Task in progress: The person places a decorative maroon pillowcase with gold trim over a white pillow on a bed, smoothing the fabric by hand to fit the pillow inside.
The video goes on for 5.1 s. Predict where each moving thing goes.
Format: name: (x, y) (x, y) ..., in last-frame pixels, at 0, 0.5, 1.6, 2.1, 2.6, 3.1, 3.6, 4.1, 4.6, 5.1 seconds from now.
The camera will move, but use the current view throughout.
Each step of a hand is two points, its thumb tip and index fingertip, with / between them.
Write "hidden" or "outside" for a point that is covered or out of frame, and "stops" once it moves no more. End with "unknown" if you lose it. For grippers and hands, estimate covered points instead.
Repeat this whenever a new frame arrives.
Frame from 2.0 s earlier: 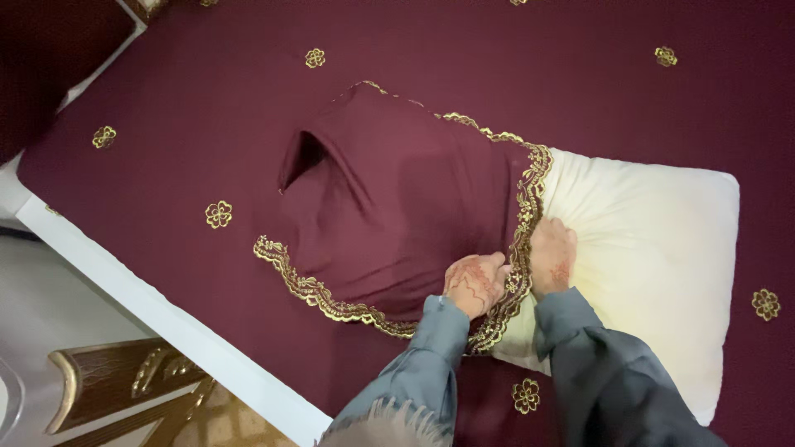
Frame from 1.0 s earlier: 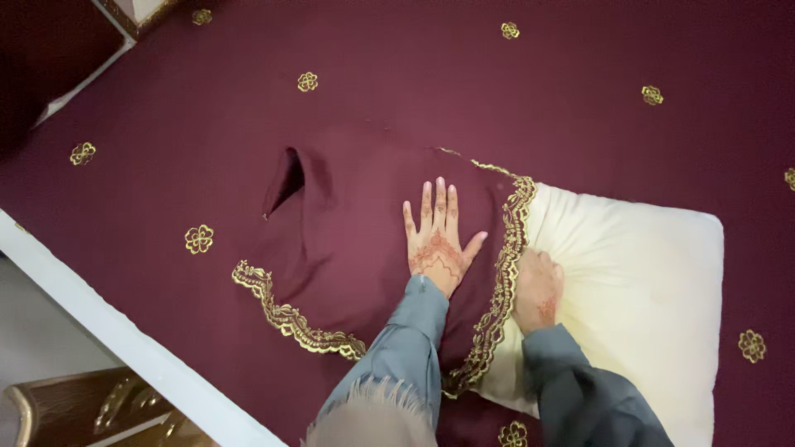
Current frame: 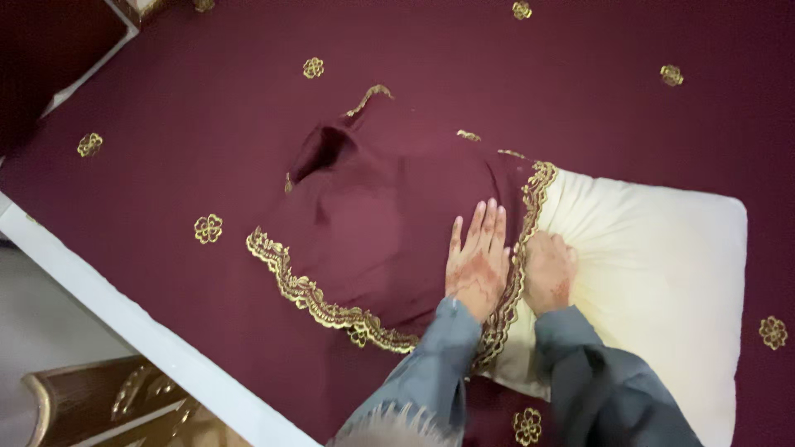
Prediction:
maroon pillowcase with gold trim: (404, 227) (406, 214) (367, 237) (346, 306) (366, 281) (373, 267) (381, 266) (382, 261) (324, 262) (329, 272)
white pillow: (634, 286) (624, 273) (616, 278) (638, 332) (607, 322) (611, 339) (618, 328) (611, 324) (563, 325) (549, 337)
left hand: (508, 250)/(501, 209) (444, 350)/(457, 298) (424, 272)/(445, 239) (421, 279)/(434, 254) (489, 293)/(496, 280) (458, 266)/(467, 248) (398, 249)/(416, 231) (461, 272)/(478, 253) (347, 242)/(358, 218) (344, 252)/(356, 236)
right hand: (528, 261)/(528, 251) (539, 251)/(537, 230) (548, 306)/(520, 258) (554, 301)/(530, 253) (523, 303)/(518, 283) (453, 309)/(483, 253) (456, 286)/(487, 246) (473, 277)/(489, 253) (408, 277)/(438, 247) (395, 293)/(418, 242)

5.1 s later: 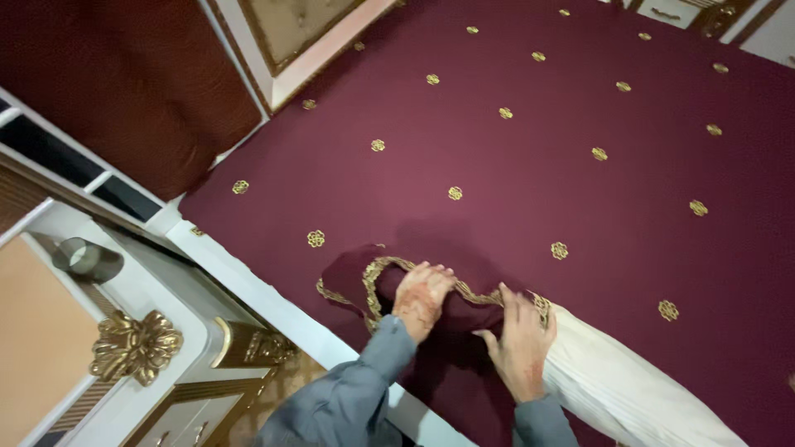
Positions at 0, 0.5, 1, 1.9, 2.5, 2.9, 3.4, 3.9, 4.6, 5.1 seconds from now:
maroon pillowcase with gold trim: (429, 304) (433, 298) (439, 291) (447, 291) (444, 298) (458, 289) (459, 297) (449, 283) (461, 286) (465, 277)
white pillow: (621, 385) (619, 372) (640, 366) (640, 367) (649, 379) (656, 367) (672, 377) (657, 382) (680, 388) (681, 394)
left hand: (442, 290)/(454, 278) (494, 303)/(499, 290) (492, 300)/(487, 268) (463, 299)/(485, 262) (455, 296)/(482, 263) (468, 283)/(487, 254) (473, 295)/(490, 279) (496, 255)/(507, 245) (525, 325)/(528, 291) (527, 329)/(532, 294)
right hand: (480, 331)/(507, 289) (503, 314)/(504, 288) (511, 308)/(539, 279) (531, 304)/(552, 297) (576, 316)/(581, 314) (543, 323)/(593, 306) (589, 346)/(593, 325) (604, 311)/(607, 303) (541, 326)/(564, 300) (545, 326)/(568, 300)

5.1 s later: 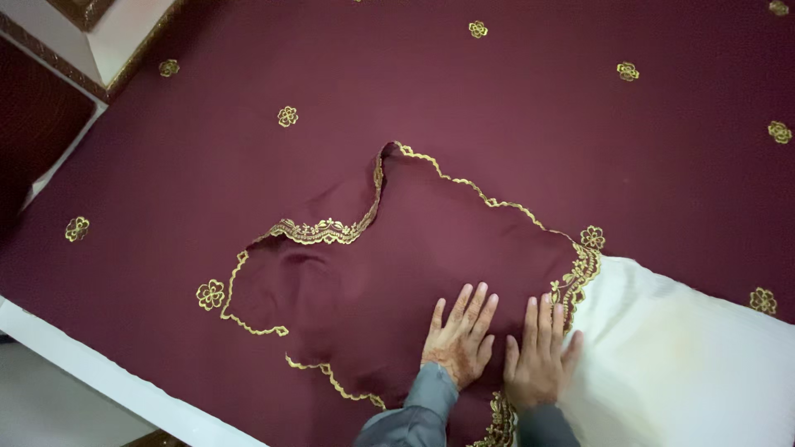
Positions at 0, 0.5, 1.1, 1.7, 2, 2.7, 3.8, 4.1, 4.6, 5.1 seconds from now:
maroon pillowcase with gold trim: (407, 286) (397, 287) (407, 296) (450, 316) (441, 315) (442, 329) (446, 339) (431, 326) (418, 325) (446, 306)
left hand: (490, 338)/(492, 295) (480, 332)/(481, 289) (481, 345)/(481, 305) (444, 363)/(412, 327) (417, 356)/(378, 334) (411, 367)/(389, 354) (474, 373)/(449, 355) (462, 352)/(452, 350) (464, 333)/(451, 325) (490, 362)/(480, 349)
right hand: (510, 335)/(536, 301) (503, 329)/(525, 292) (507, 347)/(533, 312) (449, 354)/(460, 305) (448, 337)/(443, 316) (413, 346)/(399, 332) (459, 292)/(482, 273) (472, 240)/(497, 234) (475, 241)/(491, 239) (544, 274)/(541, 273)

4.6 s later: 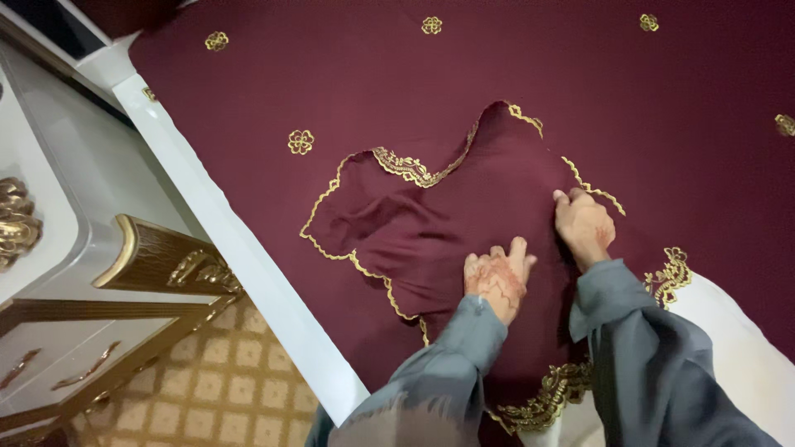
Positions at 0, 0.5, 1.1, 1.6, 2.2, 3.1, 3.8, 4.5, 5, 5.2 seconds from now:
maroon pillowcase with gold trim: (478, 255) (509, 245) (481, 260) (476, 269) (462, 262) (454, 254) (457, 239) (479, 248) stops
left hand: (530, 264)/(517, 256) (552, 293)/(545, 279) (543, 289)/(521, 276) (572, 218)/(570, 187) (552, 226)/(544, 207) (593, 235)/(601, 227) (578, 210)/(578, 210) (590, 234)/(592, 211) (610, 259)/(584, 247) (583, 243)/(580, 225)
right hand: (557, 193)/(570, 199) (611, 247)/(606, 246) (575, 248)/(595, 225) (575, 252)/(583, 231) (551, 255)/(594, 228) (551, 282)/(559, 254) (558, 275)/(576, 251) (553, 262)/(579, 240) (568, 246)/(608, 234) (562, 247)/(573, 232)

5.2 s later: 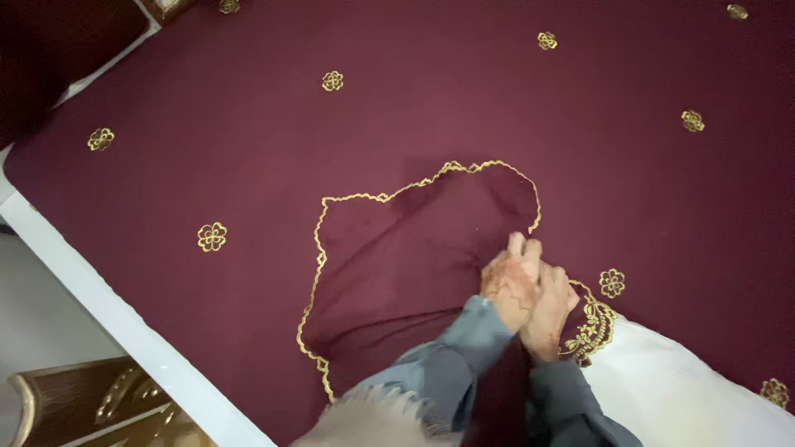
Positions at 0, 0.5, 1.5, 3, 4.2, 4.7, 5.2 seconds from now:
maroon pillowcase with gold trim: (441, 286) (442, 291) (448, 308) (459, 312) (463, 314) (463, 313) (459, 324)
left hand: (537, 271)/(533, 252) (467, 244)/(469, 229) (486, 279)/(471, 219) (489, 260)/(427, 233) (517, 258)/(514, 242) (510, 253)/(506, 233) (508, 246)/(484, 252)
right hand: (520, 273)/(529, 256) (518, 288)/(541, 246) (522, 298)/(529, 261) (497, 252)/(540, 263) (574, 272)/(616, 267) (584, 298)/(618, 321) (583, 307)/(607, 312)

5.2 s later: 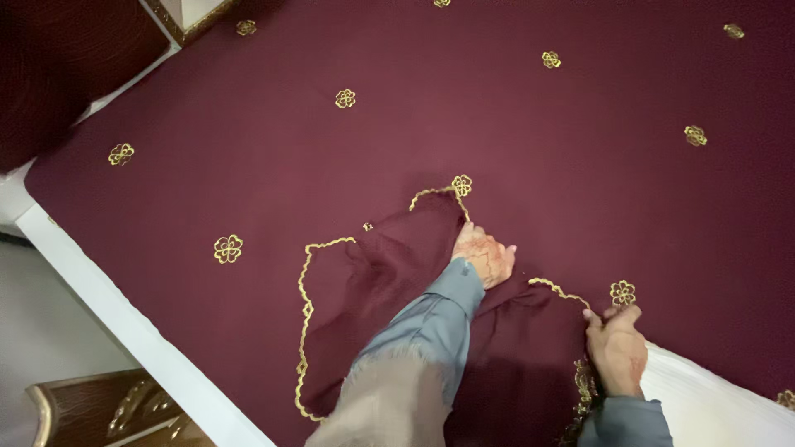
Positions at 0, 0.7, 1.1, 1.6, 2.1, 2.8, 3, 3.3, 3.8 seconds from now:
maroon pillowcase with gold trim: (466, 329) (478, 326) (459, 306) (476, 309) (477, 283) (464, 259) (476, 260) (479, 257) (478, 250)
white pillow: (708, 404) (708, 404) (708, 404) (708, 404) (708, 404) (712, 434) outside (742, 446) outside
left hand: (513, 250)/(490, 257) (506, 225)/(478, 226) (543, 288)/(536, 244) (549, 312)/(545, 267) (546, 324)/(547, 277) (509, 387)/(508, 328) (506, 411)/(522, 352) (497, 363)/(534, 344) (575, 329)/(596, 303)
right hand: (590, 312)/(614, 316) (673, 340)/(688, 349) (631, 334)/(659, 338) (664, 350)/(675, 346) (561, 371)/(592, 357) (504, 421)/(520, 378) (546, 403)/(554, 358) (576, 386)/(613, 364) (666, 351)/(669, 315)

